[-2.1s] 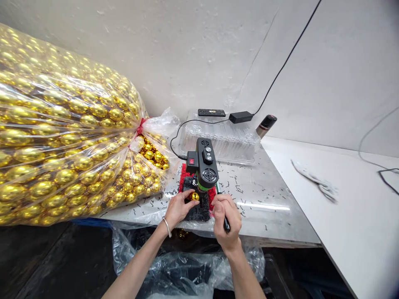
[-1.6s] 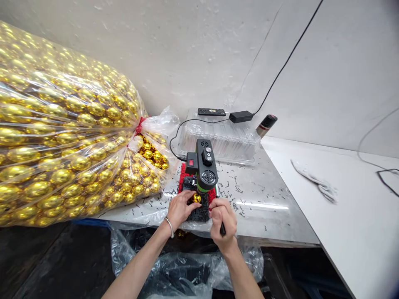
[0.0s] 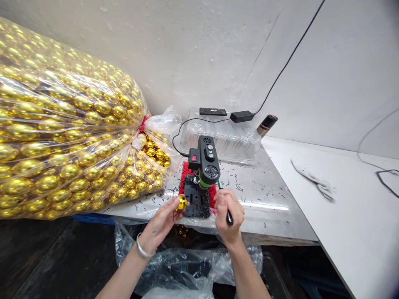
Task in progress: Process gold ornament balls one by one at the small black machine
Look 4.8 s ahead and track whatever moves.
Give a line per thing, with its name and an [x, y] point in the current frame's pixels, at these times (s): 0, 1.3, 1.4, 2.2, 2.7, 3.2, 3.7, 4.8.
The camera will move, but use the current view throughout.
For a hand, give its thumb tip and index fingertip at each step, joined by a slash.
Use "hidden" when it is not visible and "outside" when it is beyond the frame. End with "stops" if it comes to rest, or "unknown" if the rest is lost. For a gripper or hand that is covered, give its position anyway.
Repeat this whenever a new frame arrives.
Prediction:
black machine lever handle: [228, 213] [219, 218] [219, 220] [230, 211] [227, 213] stops
gold ornament ball: [181, 203] [198, 195] [198, 196] [194, 230] hidden hidden hidden hidden
gold ornament ball: hidden hidden hidden hidden hidden hidden [162, 146] [183, 189]
gold ornament ball: hidden hidden hidden hidden hidden hidden [154, 156] [175, 202]
left hand: [181, 201]/[184, 198] [200, 200]/[198, 190] [200, 200]/[198, 191] [197, 237]/[196, 219] [159, 155]/[159, 152] [171, 165]/[169, 158] [162, 144]/[165, 148] [184, 185]/[185, 185]
right hand: [221, 199]/[215, 210] [216, 209]/[210, 213] [217, 210]/[210, 213] [223, 195]/[218, 206] [221, 198]/[215, 208] [221, 200]/[214, 209] [219, 201]/[215, 211] [222, 198]/[216, 209]

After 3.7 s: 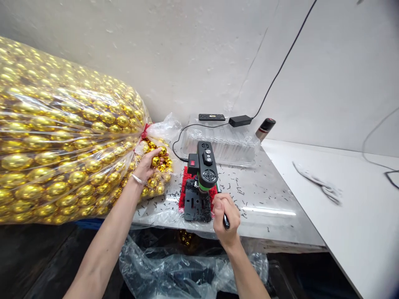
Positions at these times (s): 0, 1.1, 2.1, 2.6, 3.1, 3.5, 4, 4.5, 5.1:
gold ornament ball: [162, 152] [183, 194] [196, 198] [199, 199] [199, 200] [198, 200] [197, 251] hidden hidden
gold ornament ball: [155, 161] [176, 206] hidden hidden hidden hidden [176, 270] [181, 202] [194, 200]
left hand: [163, 150]/[165, 154] [185, 189]/[186, 189] [196, 202]/[196, 193] [201, 204]/[199, 196] [201, 205]/[200, 199] [201, 204]/[199, 196] [188, 244]/[189, 254] [181, 200]/[184, 196] [197, 200]/[195, 193]
right hand: [217, 204]/[213, 214] [219, 201]/[214, 212] [221, 196]/[217, 208] [219, 203]/[213, 212] [216, 213]/[209, 217] [218, 207]/[213, 216] [219, 201]/[215, 212] stops

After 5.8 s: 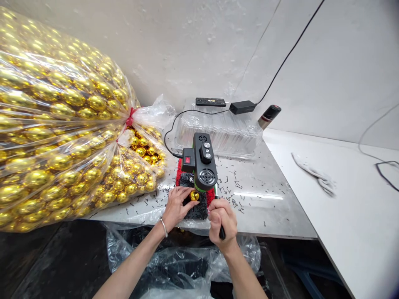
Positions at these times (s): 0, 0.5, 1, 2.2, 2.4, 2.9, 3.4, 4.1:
black machine lever handle: [221, 228] [213, 225] [228, 223] [225, 226] stops
gold ornament ball: [195, 195] [195, 195] [187, 242] hidden hidden hidden hidden hidden
gold ornament ball: hidden hidden hidden hidden [149, 155] [169, 193] [183, 192] [194, 194]
gold ornament ball: hidden hidden hidden hidden [141, 168] [158, 209] [173, 207] hidden
left hand: [196, 201]/[195, 190] [197, 201]/[195, 190] [193, 250]/[193, 226] [169, 148]/[166, 143] [152, 156]/[153, 147] [169, 192]/[170, 189] [183, 190]/[183, 184] [196, 198]/[194, 190]
right hand: [214, 214]/[208, 221] [211, 216]/[205, 221] [219, 205]/[214, 216] [217, 208]/[211, 217] stops

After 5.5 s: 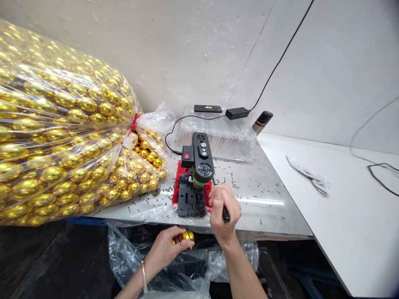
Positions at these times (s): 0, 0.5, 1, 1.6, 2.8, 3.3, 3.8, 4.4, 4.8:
black machine lever handle: [224, 211] [223, 214] [221, 214] [219, 218] [221, 213] [219, 213] stops
gold ornament ball: [176, 240] [174, 232] [186, 195] [193, 194] hidden hidden hidden hidden hidden
gold ornament ball: hidden hidden hidden hidden hidden hidden hidden [155, 169] [187, 190]
gold ornament ball: hidden hidden hidden hidden hidden hidden hidden [146, 183] [178, 195]
left hand: [194, 238]/[188, 238] [178, 237]/[179, 223] [191, 197]/[188, 189] [196, 198]/[194, 189] [171, 210]/[176, 200] [163, 168]/[162, 163] [168, 156]/[162, 157] [154, 168]/[158, 164] [190, 192]/[188, 185]
right hand: [217, 193]/[212, 207] [216, 196]/[209, 209] [214, 198]/[208, 210] [212, 203]/[206, 212] [215, 197]/[210, 209] [213, 198]/[208, 209] stops

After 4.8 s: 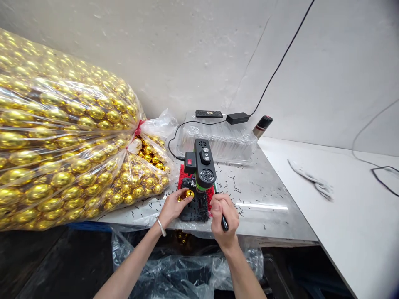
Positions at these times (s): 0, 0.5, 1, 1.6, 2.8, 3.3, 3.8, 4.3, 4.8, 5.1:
black machine lever handle: [223, 220] [222, 220] [217, 223] [221, 224] [225, 219] [224, 219] [223, 221] [215, 221] [230, 214] [224, 218]
gold ornament ball: [180, 199] [185, 203] hidden hidden [177, 196] [190, 198] [195, 199] [195, 198] [193, 208] [191, 252]
left hand: [192, 196]/[190, 189] [195, 202]/[194, 193] [197, 203]/[195, 193] [198, 203]/[196, 193] [181, 198]/[181, 194] [193, 199]/[190, 192] [199, 203]/[197, 194] [199, 202]/[197, 194] [196, 216]/[194, 203] [187, 233]/[189, 219]
right hand: [216, 204]/[210, 215] [216, 205]/[209, 214] [213, 212]/[207, 217] [217, 208]/[211, 218] [218, 202]/[213, 213] [217, 204]/[211, 214] [216, 206]/[211, 215] [211, 214]/[205, 218] [221, 198]/[216, 210] [218, 203]/[212, 215]

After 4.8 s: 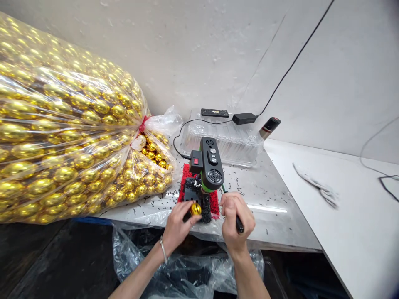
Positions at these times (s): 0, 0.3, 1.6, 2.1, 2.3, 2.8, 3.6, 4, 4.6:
black machine lever handle: [238, 221] [231, 224] [228, 225] [228, 225] [229, 224] [230, 224] [213, 223] [238, 222] [232, 225]
gold ornament ball: [196, 209] [193, 254] hidden hidden hidden hidden hidden hidden hidden
gold ornament ball: hidden hidden [166, 159] [152, 152] [173, 175] [196, 199] [198, 199] [198, 200] hidden
gold ornament ball: hidden hidden hidden [145, 165] [162, 188] hidden hidden hidden [180, 252]
left hand: [199, 217]/[198, 204] [190, 235]/[192, 220] [171, 152]/[168, 154] [152, 153]/[152, 154] [172, 175]/[172, 174] [199, 204]/[198, 194] [202, 205]/[200, 196] [201, 206]/[199, 196] [188, 255]/[189, 241]
right hand: [229, 203]/[222, 216] [224, 208]/[218, 220] [222, 209]/[216, 219] [222, 209]/[216, 218] [223, 208]/[217, 217] [223, 208]/[216, 216] [214, 217]/[208, 221] [229, 204]/[223, 218] [226, 207]/[220, 221]

